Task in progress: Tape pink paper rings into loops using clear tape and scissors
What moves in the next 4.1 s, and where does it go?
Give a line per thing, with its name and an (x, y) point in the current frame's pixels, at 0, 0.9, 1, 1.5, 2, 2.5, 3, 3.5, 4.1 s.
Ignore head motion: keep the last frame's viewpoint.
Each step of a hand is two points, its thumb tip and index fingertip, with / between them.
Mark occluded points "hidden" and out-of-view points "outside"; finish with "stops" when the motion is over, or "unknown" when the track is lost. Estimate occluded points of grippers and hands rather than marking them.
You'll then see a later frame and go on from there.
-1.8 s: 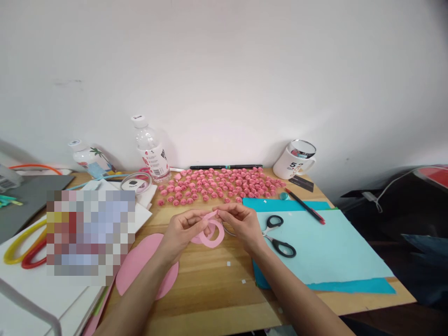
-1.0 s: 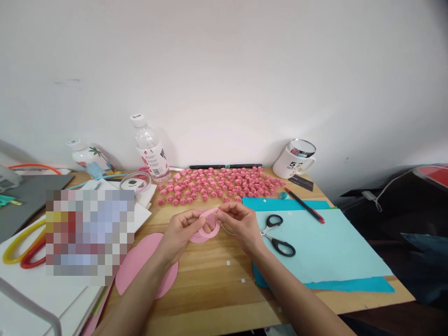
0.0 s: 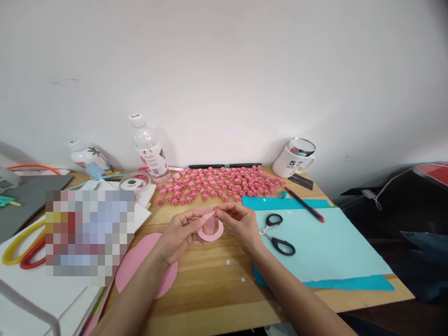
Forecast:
left hand: (207, 219)/(212, 219) (210, 228)/(213, 223) (211, 229)/(214, 222) (214, 231)/(216, 220) (212, 229)/(212, 216) (211, 229)/(210, 216) (213, 229)/(212, 223) (213, 229)/(212, 225) (211, 226)/(211, 223)
right hand: (217, 213)/(218, 210) (217, 214)/(214, 210) (217, 214)/(214, 210) (216, 218)/(220, 215) (216, 213)/(214, 210) (216, 214)/(216, 212) (213, 221)/(220, 218) (213, 221)/(220, 220) (213, 220)/(214, 218)

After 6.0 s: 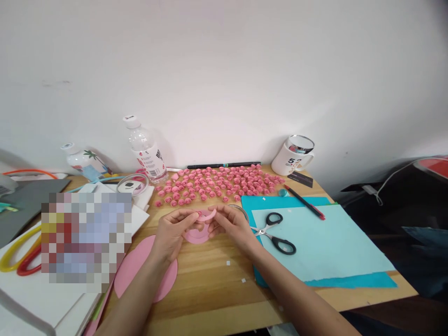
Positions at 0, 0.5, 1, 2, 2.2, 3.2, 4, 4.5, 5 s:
left hand: (199, 216)/(197, 215) (209, 224)/(207, 223) (215, 232)/(212, 225) (204, 218)/(203, 219) (203, 217)/(202, 214) (204, 219)/(203, 216) (209, 221)/(208, 218) (208, 223)/(205, 214) (209, 221)/(206, 211)
right hand: (214, 212)/(209, 212) (213, 216)/(217, 204) (208, 224)/(210, 215) (209, 231)/(202, 230) (210, 226)/(205, 228) (209, 219)/(205, 219) (210, 218)/(208, 222) (210, 219)/(210, 224) (209, 223)/(210, 229)

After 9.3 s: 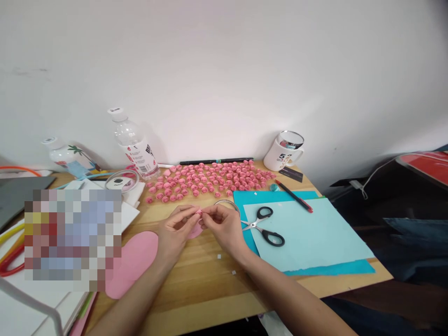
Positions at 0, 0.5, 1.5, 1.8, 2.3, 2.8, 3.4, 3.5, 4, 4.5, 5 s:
pink paper spiral strip: (199, 213) (200, 214) (200, 214) (201, 215) (202, 215) (201, 214) (194, 211) (195, 211) (181, 207) (178, 207) (173, 204)
thin tape roll: (225, 214) (225, 214) (225, 214) (225, 214) (225, 214) (225, 214) (224, 215) (220, 217) (194, 226) (191, 229) (189, 222)
left hand: (200, 217)/(201, 210) (202, 217)/(202, 212) (202, 217)/(202, 213) (201, 216)/(201, 211) (205, 217)/(204, 212) (201, 216)/(200, 209) (196, 213)/(196, 207) (195, 216)/(197, 209) (182, 215)/(182, 205) (178, 214)/(176, 204) (173, 212)/(170, 200)
right hand: (203, 216)/(200, 217) (203, 217)/(202, 219) (202, 217)/(204, 219) (205, 217)/(203, 219) (205, 216)/(205, 219) (205, 215)/(204, 217) (238, 228)/(229, 230) (234, 228)/(225, 231) (199, 230)/(200, 214) (226, 238)/(214, 211) (279, 236)/(255, 219)

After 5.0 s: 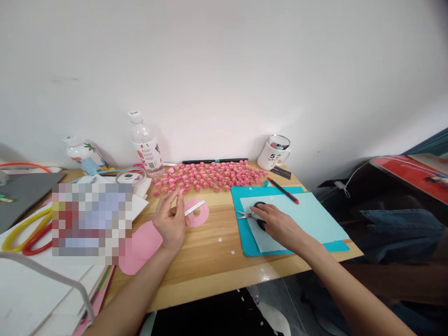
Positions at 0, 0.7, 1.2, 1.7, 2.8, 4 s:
pink paper spiral strip: (181, 192) (175, 190) (177, 190) (186, 193) (207, 205) (206, 206)
thin tape roll: (195, 207) (192, 207) (193, 207) (196, 210) (209, 229) (209, 229)
black-handled scissors: (255, 215) (216, 223) (209, 217) (240, 201) (244, 209) (250, 208)
left hand: (182, 199)/(179, 188) (179, 196)/(176, 187) (179, 197)/(178, 188) (188, 202)/(189, 193) (208, 205)/(209, 201) (209, 208)/(208, 201)
right hand: (271, 222)/(251, 209) (221, 235)/(212, 211) (210, 229)/(203, 210) (238, 210)/(230, 195) (239, 206)/(237, 208) (209, 206)/(211, 211)

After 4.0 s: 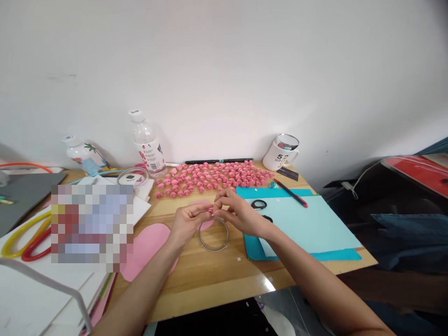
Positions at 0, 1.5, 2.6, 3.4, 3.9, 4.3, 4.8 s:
pink paper spiral strip: (211, 211) (209, 206) (209, 207) (212, 208) (211, 208) (206, 203) (208, 205)
left hand: (214, 213)/(213, 205) (209, 208)/(208, 202) (212, 210)/(210, 206) (213, 210)/(213, 208) (212, 210)/(212, 207) (206, 206)/(204, 201) (207, 205)/(208, 202)
right hand: (215, 212)/(216, 216) (212, 206)/(215, 200) (212, 206)/(210, 208) (213, 205)/(210, 210) (214, 205)/(211, 210) (223, 199)/(222, 199) (217, 205)/(212, 205)

